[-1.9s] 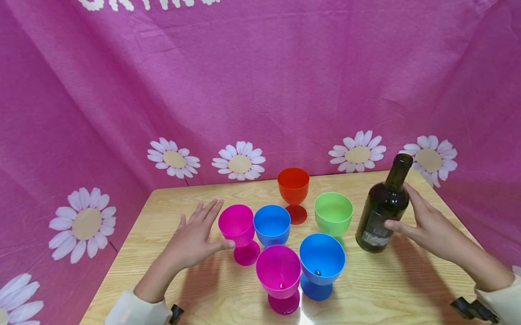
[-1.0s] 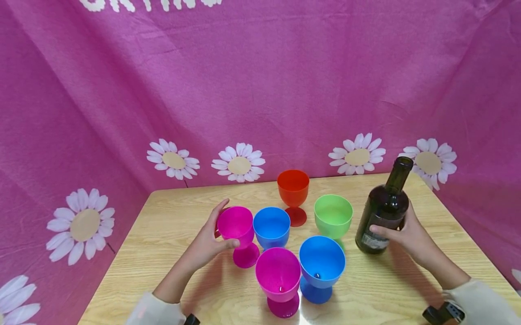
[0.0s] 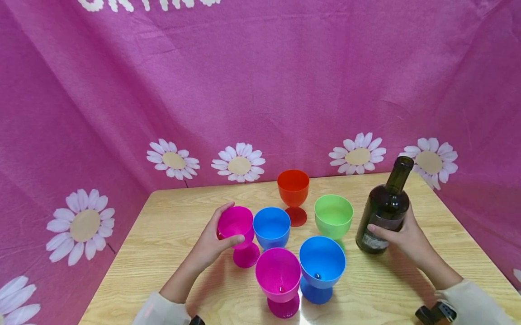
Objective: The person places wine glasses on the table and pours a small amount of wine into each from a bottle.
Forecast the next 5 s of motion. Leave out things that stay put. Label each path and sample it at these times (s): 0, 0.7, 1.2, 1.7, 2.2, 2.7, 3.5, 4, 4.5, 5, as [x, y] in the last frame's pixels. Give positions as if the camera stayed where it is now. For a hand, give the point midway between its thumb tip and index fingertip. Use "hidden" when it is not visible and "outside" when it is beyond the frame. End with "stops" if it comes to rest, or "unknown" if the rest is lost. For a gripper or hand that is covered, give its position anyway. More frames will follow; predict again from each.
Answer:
dark green wine bottle: [384, 211] [384, 210] [383, 208] [390, 205] [386, 201] [376, 199] [341, 189] [327, 183] [314, 181] [305, 184]
right hand: [378, 204] [378, 203] [378, 201] [382, 199] [377, 199] [365, 199] [337, 190] [324, 185] [313, 183] [305, 186]

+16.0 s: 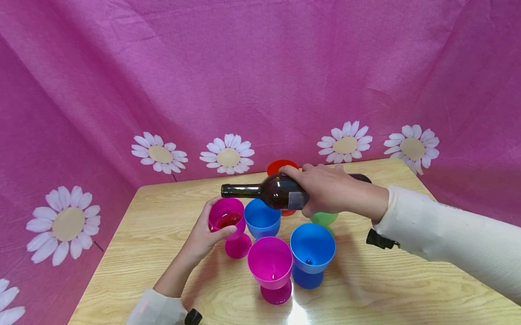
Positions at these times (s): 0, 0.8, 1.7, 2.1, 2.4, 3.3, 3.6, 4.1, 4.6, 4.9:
dark green wine bottle: [294, 192] [301, 189] [317, 186] [324, 185] [330, 184] [347, 181] [355, 181] [363, 186] [367, 192] [370, 195]
right hand: [293, 195] [300, 193] [314, 190] [322, 189] [328, 185] [341, 180] [348, 180] [356, 182] [362, 186] [363, 188]

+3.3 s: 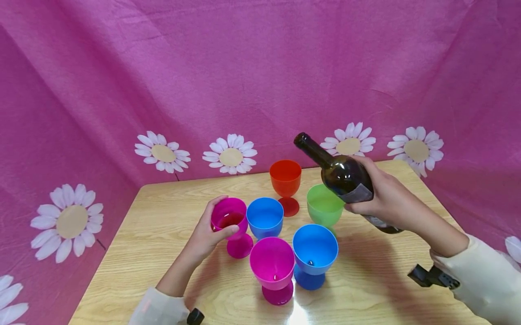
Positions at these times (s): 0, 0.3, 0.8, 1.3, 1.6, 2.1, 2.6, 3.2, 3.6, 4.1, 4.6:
dark green wine bottle: [350, 182] [358, 182] [367, 188] [371, 193] [373, 196] [376, 199] [376, 201] [376, 204] stops
right hand: [344, 182] [352, 181] [360, 184] [365, 187] [367, 189] [370, 193] [371, 194] [370, 197] stops

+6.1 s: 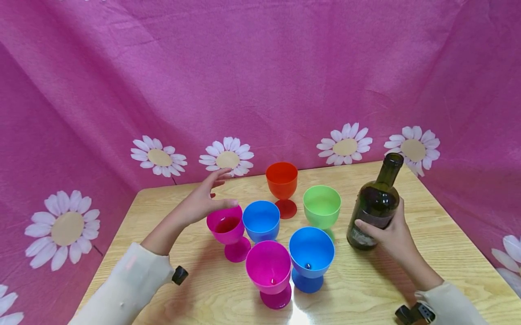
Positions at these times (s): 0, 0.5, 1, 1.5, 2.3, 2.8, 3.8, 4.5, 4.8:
dark green wine bottle: [374, 207] [374, 207] [374, 207] [374, 207] [374, 207] [374, 207] [375, 202] [365, 194] [358, 188]
left hand: [240, 184] [249, 180] [265, 173] [278, 169] [283, 172] [283, 172] unknown
right hand: [369, 202] [368, 202] [369, 202] [368, 202] [368, 202] [369, 201] [369, 196] [360, 189] [355, 186]

